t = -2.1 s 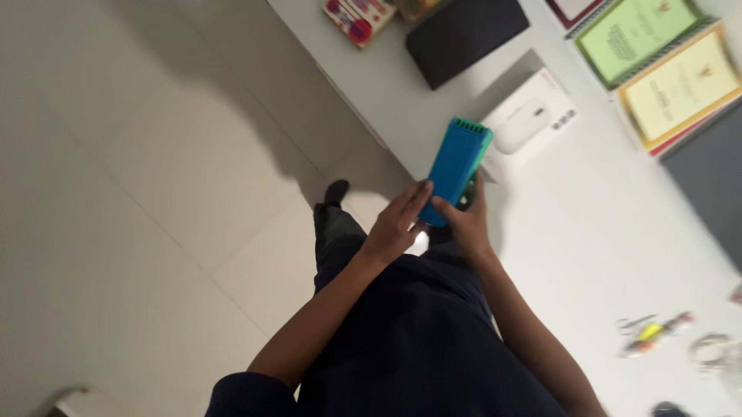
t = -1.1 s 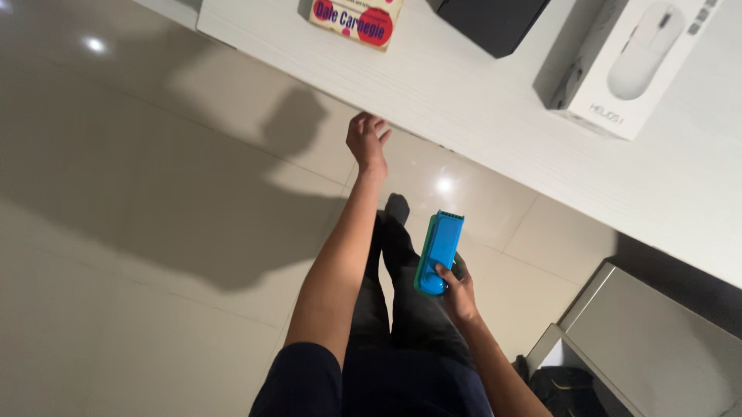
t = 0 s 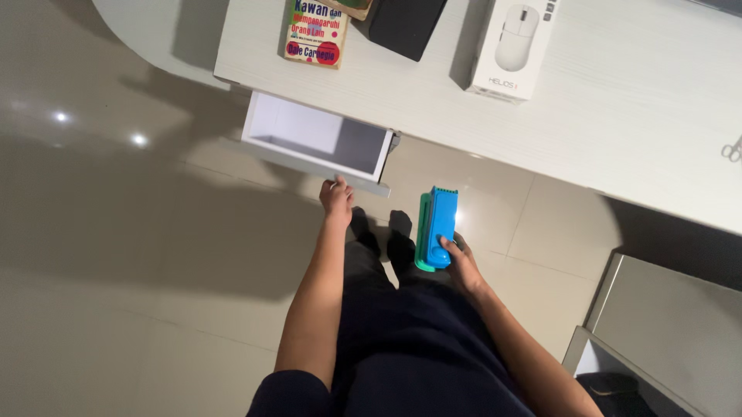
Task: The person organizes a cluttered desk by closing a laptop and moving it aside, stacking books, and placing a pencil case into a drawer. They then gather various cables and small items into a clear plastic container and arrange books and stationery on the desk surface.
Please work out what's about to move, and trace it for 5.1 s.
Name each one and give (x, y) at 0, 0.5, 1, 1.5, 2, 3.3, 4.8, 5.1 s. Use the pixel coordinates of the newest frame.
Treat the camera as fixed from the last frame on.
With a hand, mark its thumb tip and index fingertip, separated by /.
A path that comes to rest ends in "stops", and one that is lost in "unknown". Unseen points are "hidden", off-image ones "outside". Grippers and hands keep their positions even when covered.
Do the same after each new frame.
blue and green pencil case: (437, 229) (368, 203) (344, 164) (350, 159) (331, 167) (369, 192) (382, 236) (345, 200)
white upper drawer with silver handle: (315, 141) (321, 146) (317, 155) (317, 155) (302, 162) (325, 112) hidden hidden
left hand: (341, 175)/(341, 180) (324, 218)/(328, 215) (313, 192)/(307, 178) (342, 181)/(334, 167) (298, 228)/(308, 221) (315, 111)/(277, 101) (320, 203)/(323, 207) (317, 228)/(321, 228)
right hand: (444, 238)/(443, 229) (373, 217)/(376, 206) (345, 173)/(364, 167) (346, 173)/(359, 167) (336, 171)/(344, 165) (372, 204)/(382, 193) (379, 255)/(392, 237) (347, 214)/(360, 199)

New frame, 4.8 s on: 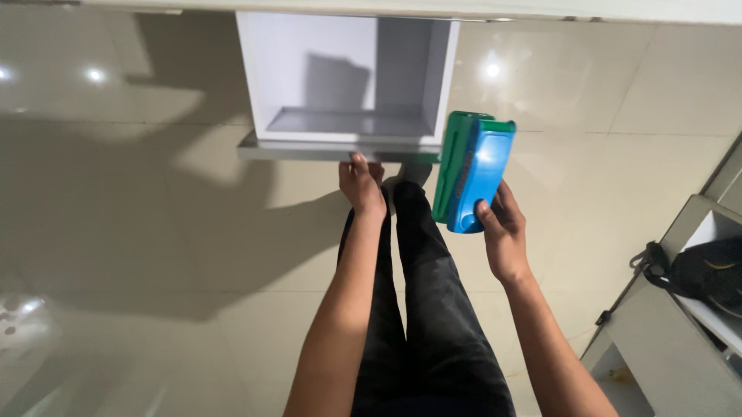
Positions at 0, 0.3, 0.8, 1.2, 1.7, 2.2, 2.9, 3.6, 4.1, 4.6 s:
blue and green pencil case: (474, 173) (397, 135) (383, 83) (386, 83) (402, 48) (406, 38) hidden hidden hidden hidden
white lower drawer with silver handle: (345, 83) (336, 106) (295, 107) (300, 106) (302, 103) (315, 89) (307, 97) outside outside outside
left hand: (356, 151)/(361, 156) (361, 186)/(365, 185) (351, 190)/(355, 187) (353, 192)/(358, 189) (352, 193)/(358, 192) (358, 188)/(364, 192) (355, 178)/(352, 178) (321, 55)/(322, 52) (300, 67)/(313, 61) (271, 116)/(286, 107)
right hand: (479, 202)/(487, 170) (407, 154)/(417, 128) (388, 103)/(401, 81) (385, 132)/(374, 99) (401, 94)/(386, 68) (427, 48)/(422, 29) (365, 137)/(366, 108) (389, 161)/(396, 140) (386, 162)/(396, 139) (390, 149)/(408, 119)

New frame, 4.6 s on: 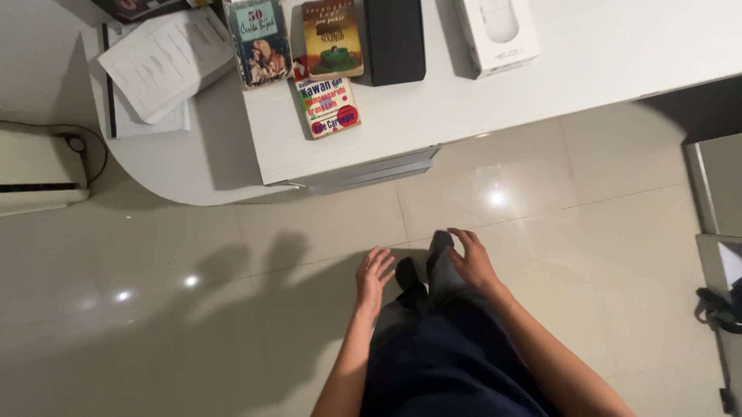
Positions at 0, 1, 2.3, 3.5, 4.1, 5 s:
left hand: (376, 257)/(378, 248) (551, 137)/(545, 126) (653, 35)/(638, 36) (738, 12)/(718, 15) outside outside
right hand: (448, 249)/(450, 229) (630, 169)/(628, 146) outside outside outside outside

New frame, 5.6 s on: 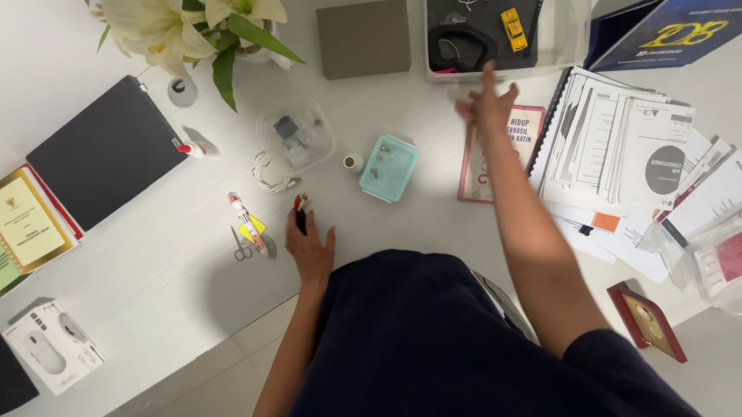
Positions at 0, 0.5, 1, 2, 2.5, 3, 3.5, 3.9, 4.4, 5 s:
large clear plastic bin: (501, 32) (489, 61) (474, 195) (429, 273) (425, 237) (437, 238) (448, 231) (448, 231) (448, 231) (453, 219)
turquoise plastic box: (388, 168) (386, 173) (374, 166) (411, 145) stops
black oval ear pad: (460, 49) (455, 85) (439, 225) (392, 312) (388, 289) (426, 275) stops
yellow toy car: (514, 30) (507, 49) (489, 195) (449, 274) (446, 236) (460, 222) stops
small clear suction cup: hidden hidden hidden (393, 280) (388, 255) (395, 253) (428, 233) (444, 266) (440, 245) (424, 220)
left hand: (332, 228)/(310, 211) (387, 223)/(378, 200) (373, 216)/(391, 201) (364, 289)/(363, 271) (359, 268)/(356, 250) (367, 278)/(363, 264) (370, 279)/(357, 263) (441, 269)/(437, 264) (409, 252)/(405, 240) (384, 243)/(381, 209)
right hand: (486, 71)/(513, 86) (493, 119)/(522, 105) (475, 268)/(496, 253) (410, 343)/(427, 331) (415, 315)/(431, 305) (410, 267)/(409, 258) (438, 240)/(434, 239) (448, 266)/(441, 269) (446, 251)/(439, 246) (390, 204)/(391, 194)

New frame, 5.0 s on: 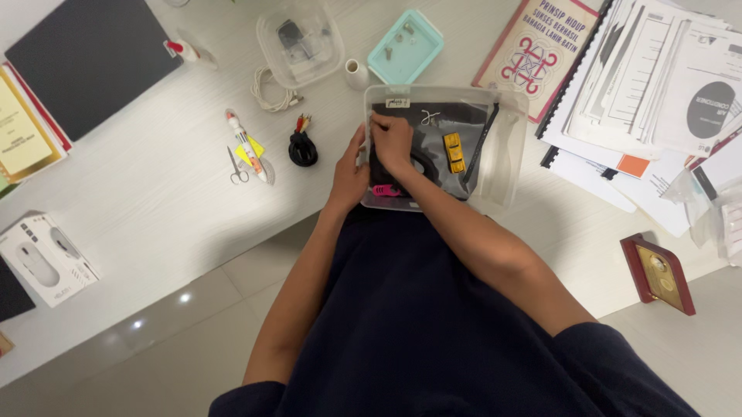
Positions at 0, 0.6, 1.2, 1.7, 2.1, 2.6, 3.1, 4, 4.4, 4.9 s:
large clear plastic bin: (443, 148) (441, 148) (441, 148) (440, 157) (430, 156) (410, 167) (387, 169) (337, 163) stops
small clear lidded container: (300, 42) (300, 42) (300, 42) (300, 42) (300, 42) (300, 42) (300, 42) (300, 42) (281, 56) (256, 87)
black oval ear pad: (408, 171) (408, 171) (408, 171) (408, 171) (389, 179) (387, 194) (377, 195) (352, 185) (343, 186) (354, 173)
yellow toy car: (454, 153) (454, 153) (454, 153) (471, 152) (449, 156) stops
small clear suction cup: (411, 144) (396, 117) (476, 113) (455, 124) stops
left hand: (364, 164)/(362, 123) (362, 165)/(355, 123) (365, 167)/(355, 126) (363, 177)/(356, 135) (360, 173)/(346, 136) (355, 174)/(341, 137) (354, 178)/(335, 143) (255, 149)/(246, 140) (267, 105)/(261, 107) (233, 126)/(235, 128)
right hand: (373, 121)/(374, 111) (402, 125)/(400, 116) (481, 134)/(482, 117) (462, 168)/(476, 143) (420, 175)/(427, 148) (430, 187)/(423, 166) (418, 189)/(418, 169) (408, 176)/(410, 161) (395, 179)/(397, 163) (411, 177)/(416, 160)

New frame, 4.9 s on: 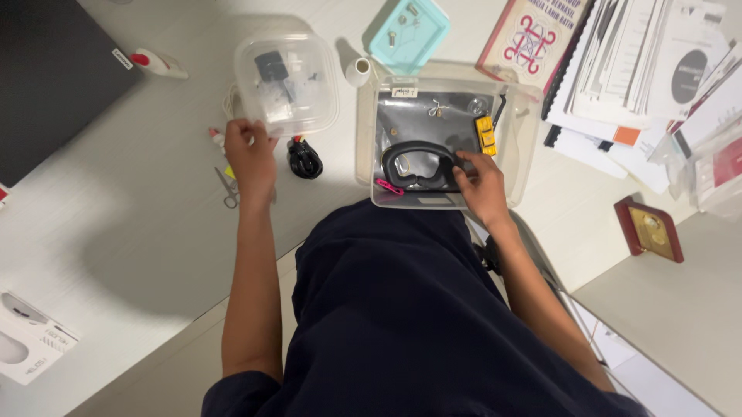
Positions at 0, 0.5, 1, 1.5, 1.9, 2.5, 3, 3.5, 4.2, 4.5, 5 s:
large clear plastic bin: (448, 139) (448, 139) (448, 139) (443, 162) (443, 156) (457, 146) stops
small clear lidded container: (286, 81) (275, 109) (466, 144) (436, 152) (406, 143) (424, 145) (420, 139) (421, 139) (415, 130) stops
black oval ear pad: (421, 167) (423, 169) (434, 202) (434, 202) (434, 202) (434, 202) (461, 190) (459, 198) (436, 186) stops
left hand: (261, 126)/(260, 128) (248, 152)/(249, 154) (412, 170)/(406, 166) (382, 164)/(369, 150) (373, 167)/(363, 149) (406, 180)/(428, 151) (402, 174)/(424, 146) (398, 176)/(423, 147) (412, 198)/(409, 182) (410, 198)/(414, 177) (398, 201)/(407, 166)
right hand: (456, 170)/(459, 153) (450, 166)/(451, 148) (510, 151)/(493, 139) (454, 154)/(452, 149) (434, 144)/(445, 132) (499, 97)/(499, 102) (478, 188)/(477, 170) (474, 209)/(472, 193) (468, 140)/(472, 127) (453, 38)/(469, 24) (450, 23)/outside

